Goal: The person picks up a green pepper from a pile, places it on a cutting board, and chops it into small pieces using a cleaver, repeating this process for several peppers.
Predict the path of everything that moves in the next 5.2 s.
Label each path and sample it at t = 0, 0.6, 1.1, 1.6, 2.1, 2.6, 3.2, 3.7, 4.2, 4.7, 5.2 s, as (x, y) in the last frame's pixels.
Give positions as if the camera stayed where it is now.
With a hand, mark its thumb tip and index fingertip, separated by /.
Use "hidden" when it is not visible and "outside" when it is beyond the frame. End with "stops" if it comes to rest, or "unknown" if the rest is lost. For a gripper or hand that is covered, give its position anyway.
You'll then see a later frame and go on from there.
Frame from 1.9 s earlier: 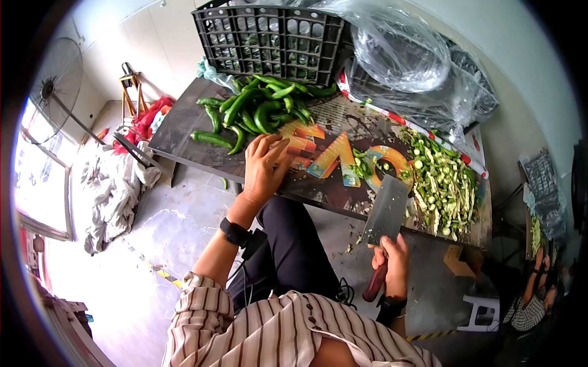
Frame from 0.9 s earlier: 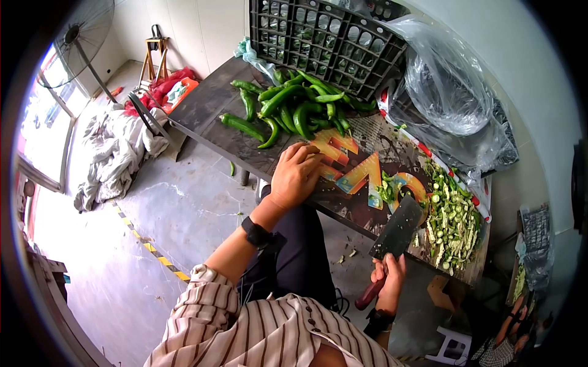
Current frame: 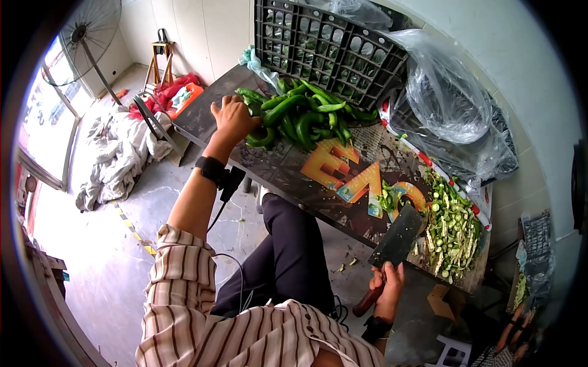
cleaver with red-brown handle: (396, 239) (395, 240) (396, 240) (396, 240) (393, 232) (332, 207) (408, 219) (419, 233) (450, 229) (429, 239) (438, 235)
green pepper: (252, 107) (234, 92) (282, 108) (307, 165) (303, 148) (301, 146) (304, 150) stops
pile of pepper cores and stem ends: (452, 228) (452, 228) (452, 228) (452, 228) (452, 228) (452, 228) (452, 228) (452, 228) (443, 206) (463, 230) (463, 230)
left hand: (259, 119)/(243, 113) (233, 103)/(228, 103) (271, 123)/(280, 121) (297, 175)/(300, 157) (296, 156)/(296, 144) (291, 155)/(290, 143) (294, 156)/(293, 145) stops
right hand: (390, 259)/(387, 262) (390, 259)/(386, 263) (390, 259)/(386, 262) (389, 259)/(386, 260) (389, 255)/(387, 256) (341, 223)/(340, 222) (409, 238)/(407, 233) (421, 250)/(418, 244) (449, 242)/(447, 238) (429, 255)/(427, 249) (442, 249)/(443, 245)

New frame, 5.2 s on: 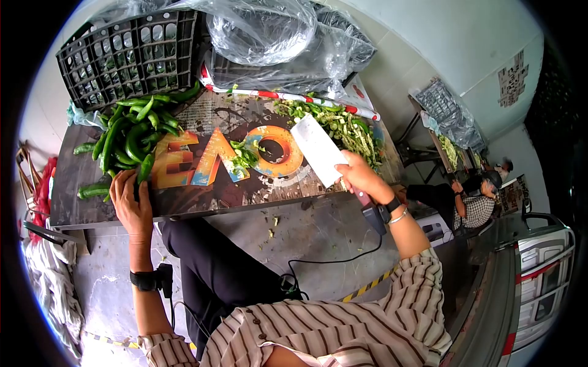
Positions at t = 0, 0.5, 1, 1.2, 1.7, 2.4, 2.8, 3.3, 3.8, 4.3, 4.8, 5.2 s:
cleaver with red-brown handle: (322, 154) (334, 136) (325, 165) (337, 161) (288, 124) (313, 159) (307, 174) (250, 180) (252, 161) (227, 155) (223, 161) (207, 145)
green pepper: (145, 168) (145, 168) (146, 169) (147, 169) (148, 170) (149, 169) (149, 169) (188, 184) (203, 185) stops
right hand: (335, 164)/(334, 160) (345, 144)/(343, 142) (340, 175)/(336, 172) (349, 173)/(345, 169) (299, 134)/(294, 133) (323, 172)/(320, 169) (318, 189)/(315, 188) (274, 190)/(270, 186) (271, 177)/(270, 175) (249, 170)/(256, 170) (245, 171)/(253, 171) (224, 160)/(229, 158)

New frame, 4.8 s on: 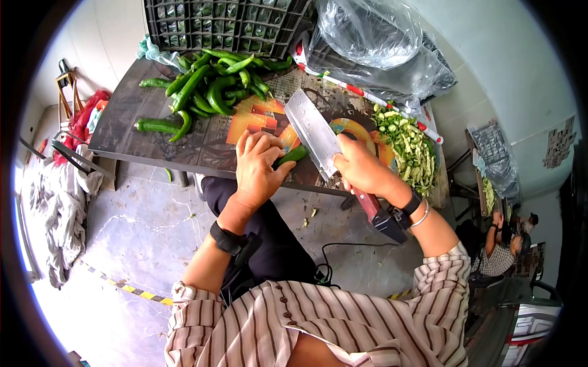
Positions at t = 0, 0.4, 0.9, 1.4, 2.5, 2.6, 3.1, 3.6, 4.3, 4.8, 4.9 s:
cleaver with red-brown handle: (315, 138) (299, 118) (376, 130) (413, 178) (347, 149) (341, 147) (318, 126) (301, 120) (293, 122) (287, 119) (286, 118)
green pepper: (291, 156) (290, 153) (285, 143) (270, 136) (286, 162) (287, 159) (288, 155) (284, 152) (279, 147) stops
left hand: (290, 162)/(281, 155) (290, 160)/(284, 152) (287, 147)/(285, 123) (344, 136)/(343, 121) (277, 157)/(288, 149) (279, 155)/(288, 146) (281, 158)/(284, 145) (278, 160)/(280, 152) stops
right hand: (334, 154)/(340, 157) (312, 137)/(316, 137) (381, 150)/(376, 146) (413, 199)/(409, 195) (355, 175)/(354, 175) (349, 173)/(348, 173) (327, 160)/(332, 163) (312, 155)/(319, 156) (308, 159)/(314, 156) (303, 153)/(310, 149) (303, 152)/(310, 148)

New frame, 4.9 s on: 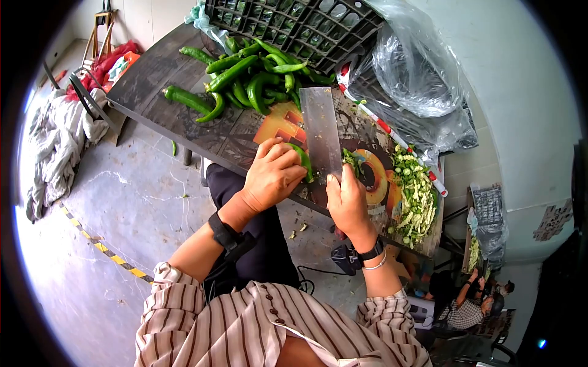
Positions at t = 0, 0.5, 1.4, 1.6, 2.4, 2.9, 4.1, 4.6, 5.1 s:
cleaver with red-brown handle: (322, 138) (321, 139) (307, 126) (308, 125) (284, 115) (329, 117) (326, 144) (315, 139) (287, 107)
green pepper: (303, 160) (304, 161) (305, 173) (302, 168) (298, 161) (306, 166) (308, 168) (305, 165) (305, 172)
right hand: (328, 175)/(335, 173) (327, 176)/(334, 171) (320, 162)/(328, 163) (319, 164)/(327, 166) (304, 147)/(310, 142) (336, 154)/(343, 156) (337, 182)/(344, 182) (328, 174)/(335, 171) (301, 136)/(308, 133)

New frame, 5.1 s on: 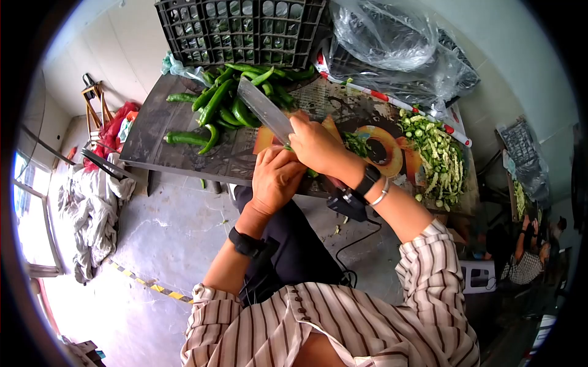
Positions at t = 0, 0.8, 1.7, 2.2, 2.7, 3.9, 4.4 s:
cleaver with red-brown handle: (267, 114) (359, 131) (347, 129) (310, 121) (340, 115) (346, 129) (330, 133)
green pepper: (305, 166) (305, 155) (313, 167) (307, 167) (316, 163) (316, 169) (309, 172)
left hand: (301, 170)/(303, 164) (287, 155)/(302, 139) (302, 178)/(305, 167) (303, 177)/(304, 170) (305, 178)/(305, 172) (303, 179)/(304, 172) (307, 180)/(304, 177)
right hand: (290, 134)/(296, 130) (367, 156)/(366, 159) (349, 160)/(352, 162) (324, 152)/(332, 149) (346, 138)/(353, 138) (349, 155)/(355, 160) (335, 167)/(341, 164)

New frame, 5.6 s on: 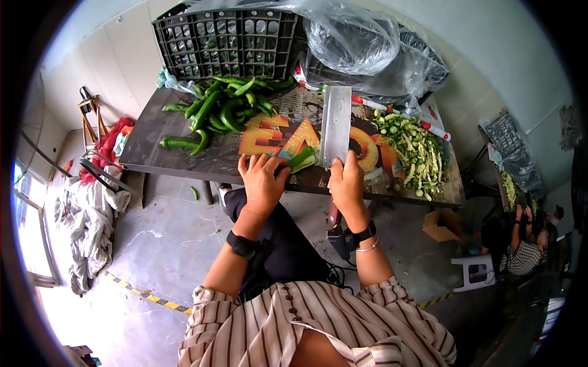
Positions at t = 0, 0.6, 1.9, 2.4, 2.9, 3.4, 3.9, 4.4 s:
cleaver with red-brown handle: (335, 131) (307, 126) (395, 159) (417, 173) (439, 185) (417, 177) (410, 177) (407, 174)
green pepper: (300, 161) (289, 154) (271, 146) (271, 146) (271, 146) (280, 140) (283, 144) (283, 155)
pale pepper core: hidden hidden (315, 148) (339, 161) (386, 172) stops
left hand: (287, 167)/(284, 162) (286, 164)/(282, 159) (307, 144)/(310, 137) (340, 161)/(333, 158) (372, 163)/(379, 146) (281, 144)/(276, 129) (280, 150)/(283, 135) (279, 161)/(284, 145)
right hand: (331, 158)/(336, 158) (308, 154)/(314, 152) (389, 180)/(388, 179) (408, 194)/(407, 192) (429, 204)/(429, 200) (410, 197)/(409, 192) (403, 198)/(402, 192) (401, 196)/(399, 192)

